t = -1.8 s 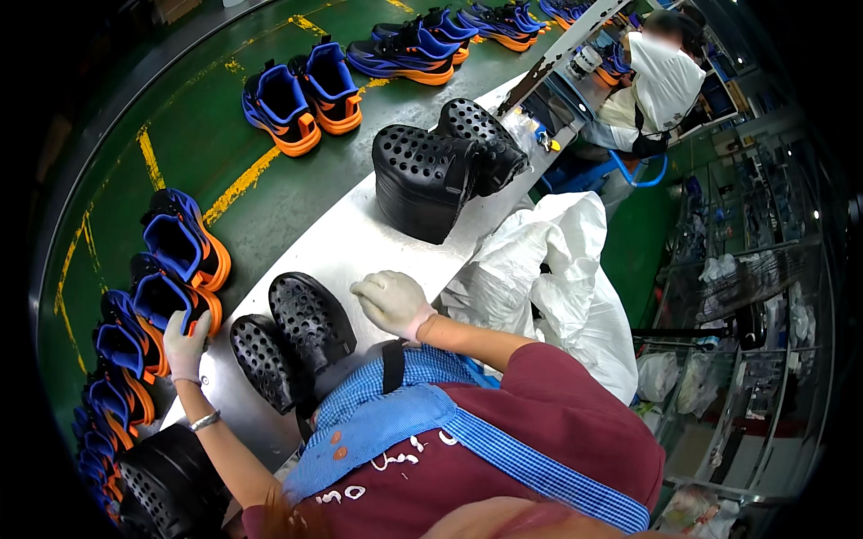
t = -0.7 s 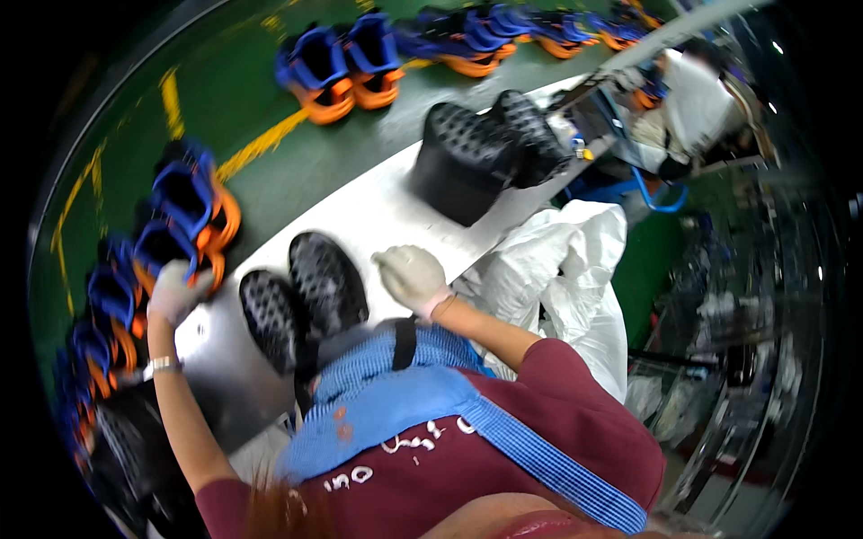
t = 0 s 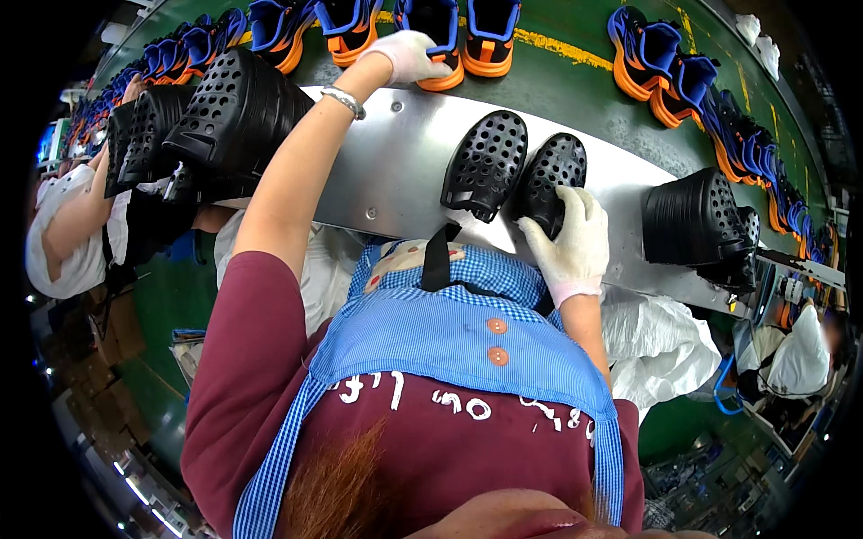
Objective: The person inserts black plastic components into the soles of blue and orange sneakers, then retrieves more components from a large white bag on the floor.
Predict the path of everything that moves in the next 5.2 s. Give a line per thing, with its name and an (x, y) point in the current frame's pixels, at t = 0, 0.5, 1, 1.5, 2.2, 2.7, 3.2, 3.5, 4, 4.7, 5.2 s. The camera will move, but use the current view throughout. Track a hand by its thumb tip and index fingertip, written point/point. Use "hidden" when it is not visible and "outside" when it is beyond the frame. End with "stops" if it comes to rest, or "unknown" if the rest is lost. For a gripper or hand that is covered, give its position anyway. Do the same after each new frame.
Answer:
blue and orange sneaker: (430, 38) (395, 28) (395, 28) (395, 28) (395, 28) (395, 28) (395, 28) (395, 28) (395, 28) (366, 11) outside
blue and orange sneaker: (491, 34) (491, 34) (491, 34) (491, 34) (483, 23) (472, 27) (458, 25) (458, 20) (451, 24) (439, 11) (431, 3)
black perforated plastic insert: (552, 179) (561, 172) (476, 76) (479, 56) (516, 37) hidden hidden hidden hidden hidden hidden
left hand: (444, 72)/(427, 56) (454, 107)/(452, 85) (478, 75)/(509, 63) (471, 49)/(490, 51) (508, 65)/(506, 53) (501, 81)/(489, 79) (484, 84)/(476, 77) (480, 75)/(468, 74) (461, 90)/(452, 76) (433, 45)/(428, 18) (440, 24)/outside
right hand: (529, 220)/(562, 189) (554, 220)/(587, 193) (505, 156)/(531, 101) (485, 94)/(516, 94) (532, 26)/(568, 40) (462, 23)/(474, 25) (449, 16)/(461, 18) (446, 17)/(455, 13) (444, 19)/(454, 20) (504, 219)/(520, 178) (505, 222)/(527, 189)

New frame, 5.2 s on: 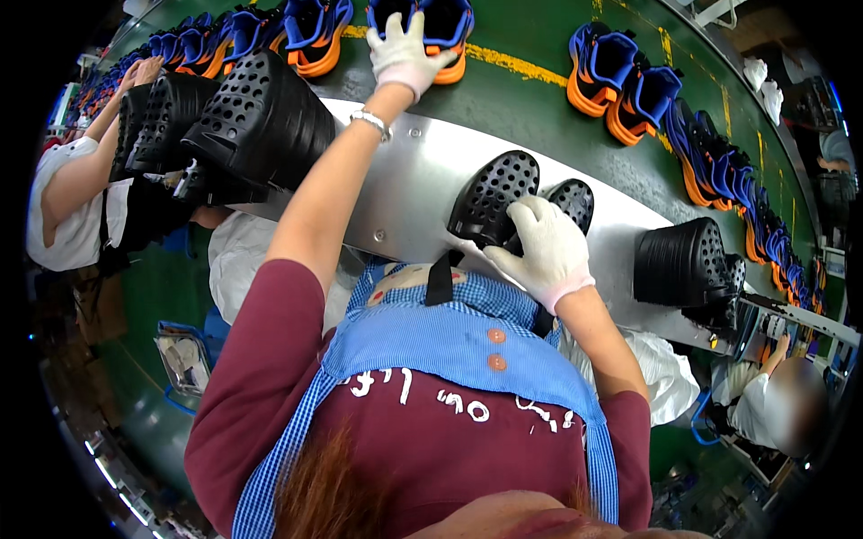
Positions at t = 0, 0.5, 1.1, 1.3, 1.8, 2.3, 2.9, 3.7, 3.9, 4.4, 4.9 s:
blue and orange sneaker: (446, 32) (378, 19) stops
blue and orange sneaker: (600, 67) (600, 67) (600, 67) (600, 67) (577, 68) (572, 60) (558, 70) (538, 67) (533, 66) (518, 55) (516, 60)
black perforated plastic insert: (494, 197) (514, 191) (560, 136) (595, 140) (621, 117) (623, 90) (574, 80) hidden hidden hidden hidden
black perforated plastic insert: (568, 208) (568, 208) (568, 208) (568, 208) (568, 208) (568, 208) (568, 208) (568, 208) (568, 208) (568, 208) (576, 231)
left hand: (452, 54)/(418, 12) (507, 81)/(505, 84) (576, 85)/(578, 83) (599, 85)/(595, 90) (579, 107)/(582, 97) (580, 65)/(573, 66) (567, 117)/(571, 107) (564, 130)/(551, 118) (565, 128)/(551, 117) (539, 96)/(530, 75) (547, 123)/(547, 103)
right hand: (494, 248)/(516, 219) (533, 252)/(564, 214) (566, 190)/(585, 165) (606, 181)/(624, 168) (642, 134)/(653, 144) (651, 101)/(661, 126) (583, 77)/(601, 87) (557, 68)/(556, 71) (546, 63)/(550, 68) (550, 275)/(577, 224) (564, 269)/(589, 242)

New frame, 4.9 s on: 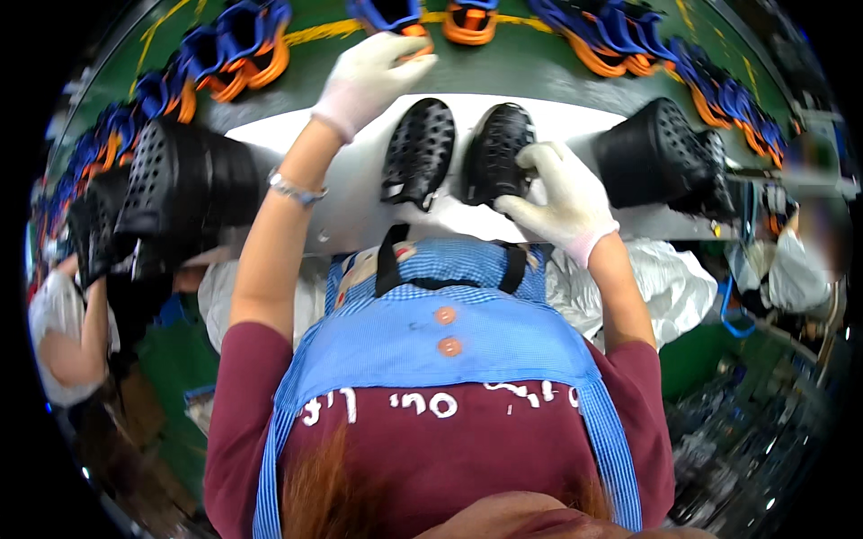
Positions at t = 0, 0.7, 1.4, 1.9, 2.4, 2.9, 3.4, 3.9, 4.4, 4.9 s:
blue and orange sneaker: (391, 19) (345, 13) stops
blue and orange sneaker: (471, 19) (471, 19) outside outside outside outside (300, 71) stops
black perforated plastic insert: (500, 156) (460, 73) (500, 17) outside hidden hidden hidden hidden hidden hidden
large white woven bag: (216, 294) (216, 294) (216, 294) (216, 294) (216, 294) (216, 294) (243, 333) (262, 315) (259, 325) (251, 366)
left hand: (426, 62)/(422, 43) (456, 57)/(463, 52) (460, 30)/(449, 5) (461, 39)/(464, 29) (448, 69)/(447, 61) (449, 46)/(436, 39) (279, 290)/(273, 284) (310, 293)/(297, 287) (311, 293)/(315, 293) (280, 274)/(273, 266)
right hand: (505, 200)/(522, 162) (479, 130)/(505, 108) (520, 39)/(534, 42) outside/(503, 4) (437, 3)/(444, 3) outside/(451, 0) (523, 37)/(527, 33) (372, 152)/(378, 142) (322, 233)/(321, 223) (306, 256)/(304, 244)

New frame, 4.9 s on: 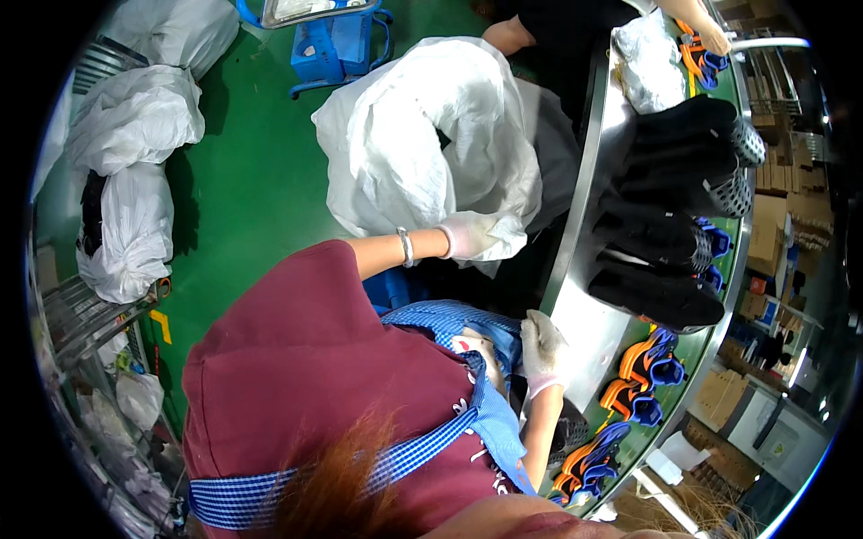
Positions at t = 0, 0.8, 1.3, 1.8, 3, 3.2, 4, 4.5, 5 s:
large white woven bag: (429, 151) (435, 145) (440, 144) (441, 156) (431, 149) (436, 153) (457, 148) (464, 142) (464, 142)
left hand: (501, 242)/(504, 223) (448, 224)/(450, 211) (448, 260)/(444, 252) (433, 259)/(426, 250) (419, 257)/(414, 247) (421, 258)/(416, 251) (473, 238)/(468, 231) (552, 305)/(559, 304) (547, 315)/(563, 322)
right hand: (527, 324)/(530, 314) (544, 347)/(544, 341) (540, 350)/(539, 343) (533, 342)/(536, 338) (549, 346)/(551, 340) (551, 348)/(552, 341) (543, 326)/(541, 322) (539, 317)/(542, 312) (529, 318)/(532, 314)

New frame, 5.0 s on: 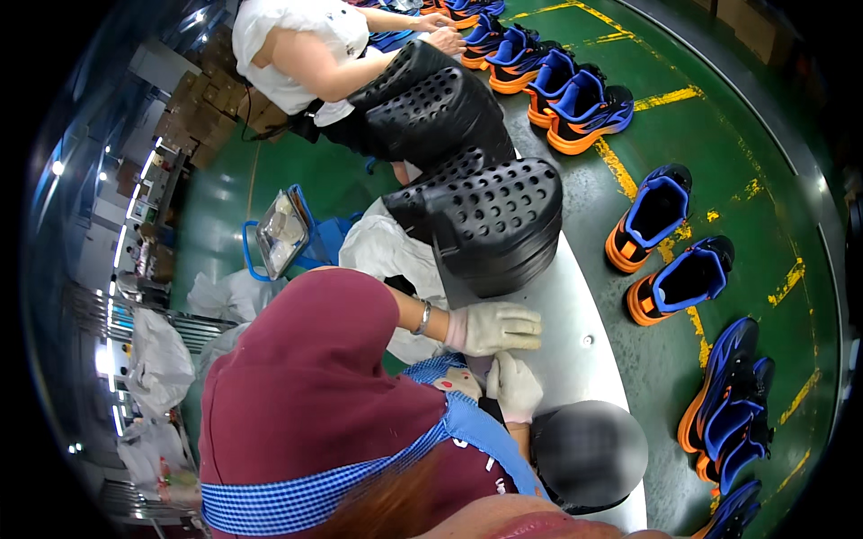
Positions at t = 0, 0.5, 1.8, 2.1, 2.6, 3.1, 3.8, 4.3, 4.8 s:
large white woven bag: (391, 256) (391, 256) (391, 256) (391, 256) (391, 256) (443, 315) (455, 303) (438, 311) (411, 314)
left hand: (511, 348)/(536, 343) (500, 363)/(531, 356) (515, 369)/(542, 361) (467, 372)/(481, 360) (368, 364)/(369, 361) (417, 367)/(418, 365) (433, 385)/(433, 383) (414, 367)/(419, 365) (380, 363)/(378, 367)
right hand: (496, 361)/(499, 355) (490, 370)/(494, 362) (492, 388)/(491, 381) (514, 396)/(513, 386) (497, 332)/(507, 324) (540, 287)/(547, 291) (544, 287)/(550, 291) (526, 298)/(530, 301) (518, 319)/(515, 320)

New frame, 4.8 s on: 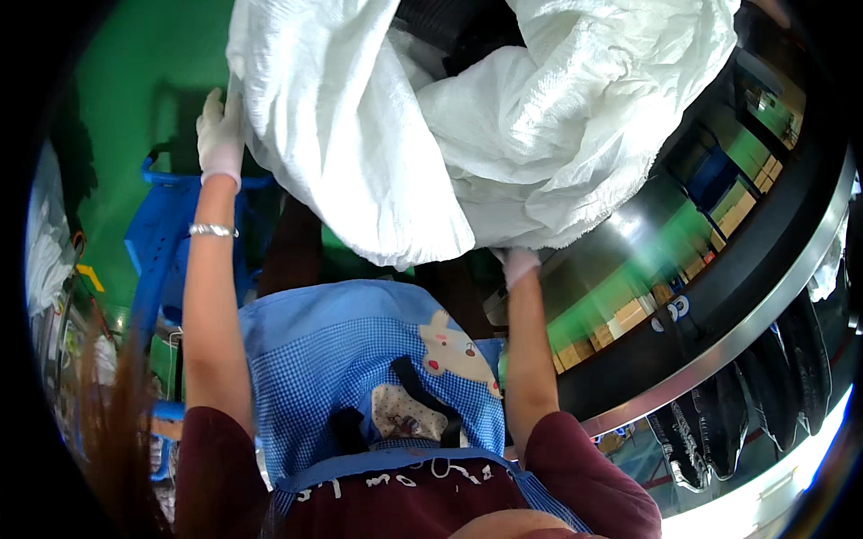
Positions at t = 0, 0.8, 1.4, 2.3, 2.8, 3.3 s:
large white woven bag: (465, 115) (533, 146) (672, 383) (607, 201) (535, 157) (455, 152)
left hand: (223, 103)/(207, 98) (460, 226)/(444, 213) (639, 462)/(658, 451) unknown
right hand: (536, 213)/(520, 194) (564, 287)/(568, 266) (676, 445)/(673, 409) (579, 266)/(568, 252) (586, 301)/(597, 257) (491, 116)/(488, 85)

